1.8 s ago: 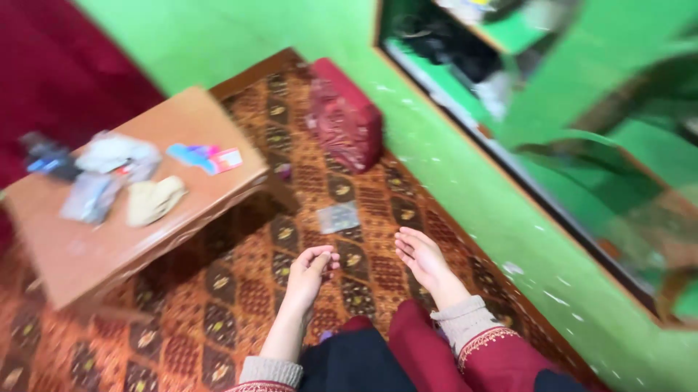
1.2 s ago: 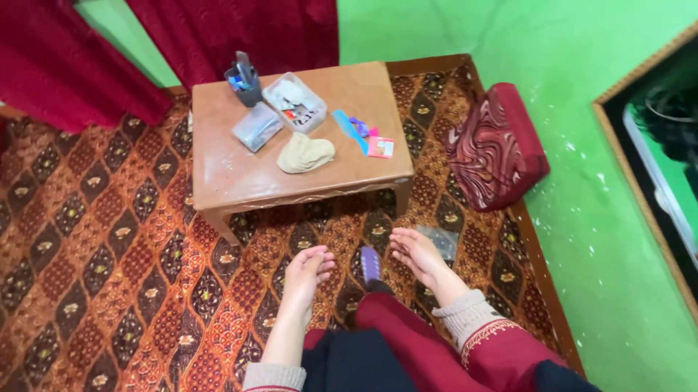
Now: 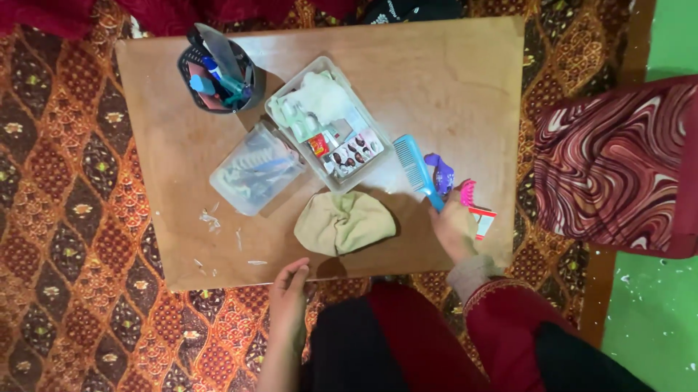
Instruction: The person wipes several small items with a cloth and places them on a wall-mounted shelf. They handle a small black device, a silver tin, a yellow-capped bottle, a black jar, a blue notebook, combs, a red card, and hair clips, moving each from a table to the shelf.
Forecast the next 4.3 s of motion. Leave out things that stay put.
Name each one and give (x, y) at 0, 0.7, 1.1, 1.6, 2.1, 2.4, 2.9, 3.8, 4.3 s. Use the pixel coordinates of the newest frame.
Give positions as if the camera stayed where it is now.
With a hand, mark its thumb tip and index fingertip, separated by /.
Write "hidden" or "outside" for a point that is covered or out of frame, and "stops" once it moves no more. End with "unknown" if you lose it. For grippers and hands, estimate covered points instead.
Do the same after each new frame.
blue comb: (418, 171) (462, 246) outside outside outside outside outside outside outside
left hand: (305, 268)/(308, 260) (298, 315)/(302, 304) outside/(324, 384) outside outside outside outside outside outside
right hand: (431, 205)/(447, 201) (447, 243)/(441, 248) outside/(483, 364) outside outside outside outside outside outside

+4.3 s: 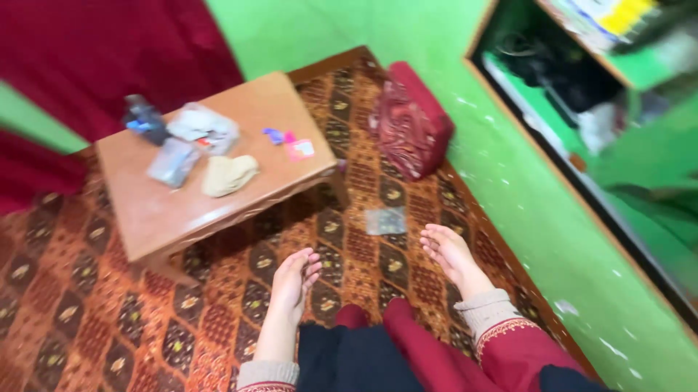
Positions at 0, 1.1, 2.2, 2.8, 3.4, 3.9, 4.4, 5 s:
red card packet: (300, 149) (300, 149) (311, 147) (402, 217) (568, 274) (597, 303) (613, 306) (606, 305)
left hand: (307, 257)/(312, 251) (238, 186)/(243, 184) (248, 210)/(253, 208) (313, 241)/(317, 237) (546, 270)/(522, 253) (597, 269)/(594, 272) (586, 264)/(584, 276) (583, 265)/(584, 278)
right hand: (429, 233)/(428, 228) (319, 154)/(318, 151) (326, 154)/(327, 154) (416, 232)/(418, 230) (587, 297)/(589, 290) (642, 339)/(652, 321) (642, 340)/(640, 330) (637, 336)/(627, 324)

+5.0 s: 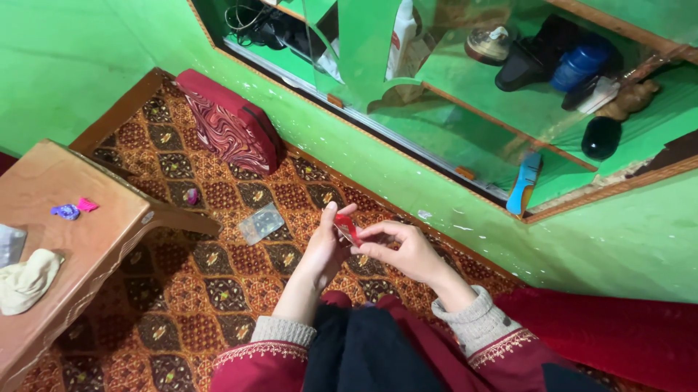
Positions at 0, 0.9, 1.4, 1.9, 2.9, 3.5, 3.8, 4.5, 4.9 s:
red card packet: (347, 229) (338, 233) (345, 225) (338, 213) (327, 207) (347, 201) (342, 209) (396, 192) (508, 214)
left hand: (330, 202)/(355, 206) (325, 203)/(347, 208) (341, 208)/(342, 199) (328, 201)/(345, 189) (306, 188)/(344, 189) (329, 202)/(338, 203) (329, 212)/(332, 215) (351, 212)/(349, 207) (370, 207)/(372, 203)
right hand: (358, 246)/(356, 238) (350, 246)/(345, 243) (365, 224)/(365, 227) (369, 222)/(374, 222) (342, 221)/(335, 210) (370, 203)/(369, 196) (364, 215)/(365, 204) (413, 209)/(418, 201) (507, 229)/(512, 231)

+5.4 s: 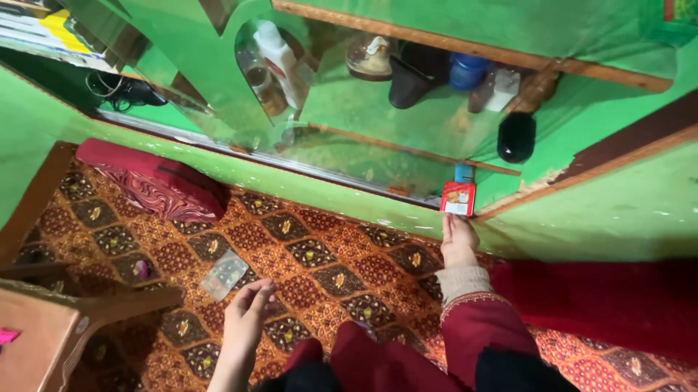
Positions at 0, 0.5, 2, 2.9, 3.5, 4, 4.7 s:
red card packet: (458, 199) (443, 194) stops
purple hair clip: outside outside outside outside outside (41, 379) (374, 234)
pink hair clip: (8, 336) (8, 336) (8, 336) outside outside outside (380, 256)
left hand: (268, 288)/(274, 282) (228, 307)/(231, 299) outside outside outside (40, 391)/(46, 383) (321, 257)/(325, 248)
right hand: (455, 214)/(456, 213) (382, 231)/(387, 224) (38, 319)/(34, 319) outside outside outside/(35, 373) (379, 249)/(379, 240)

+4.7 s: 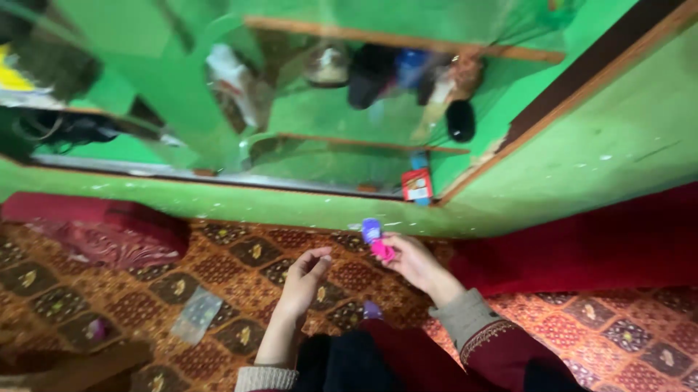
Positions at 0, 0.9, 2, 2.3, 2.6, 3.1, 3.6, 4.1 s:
pink hair clip: (382, 249) (424, 194) (429, 118) stops
left hand: (328, 260)/(329, 252) (335, 227)/(336, 223) (304, 257)/(304, 251) (257, 290)/(259, 281) (156, 378)/(159, 366) outside outside outside
right hand: (380, 242)/(376, 236) (423, 198)/(432, 186) (443, 142)/(445, 129) (386, 208)/(385, 198) (249, 269)/(245, 257) outside (46, 364)/(37, 359) (79, 330)/(78, 320)

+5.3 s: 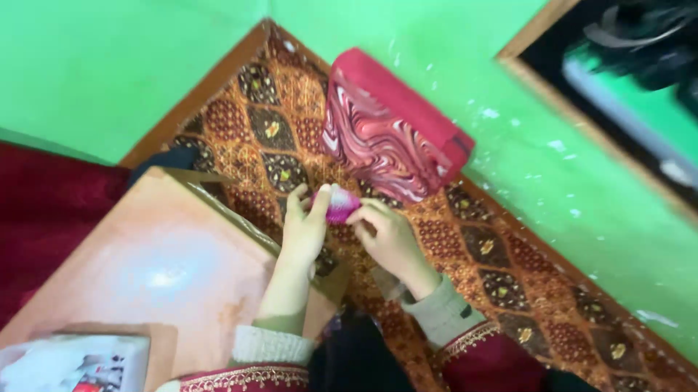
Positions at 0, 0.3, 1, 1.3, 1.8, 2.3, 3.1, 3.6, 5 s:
round magenta scalp brush: (339, 204) (367, 273) outside outside outside outside outside outside hidden
left hand: (330, 187)/(310, 187) (367, 260)/(337, 247) outside outside outside outside outside outside outside
right hand: (352, 223)/(346, 223) (405, 322)/(402, 335) outside unknown

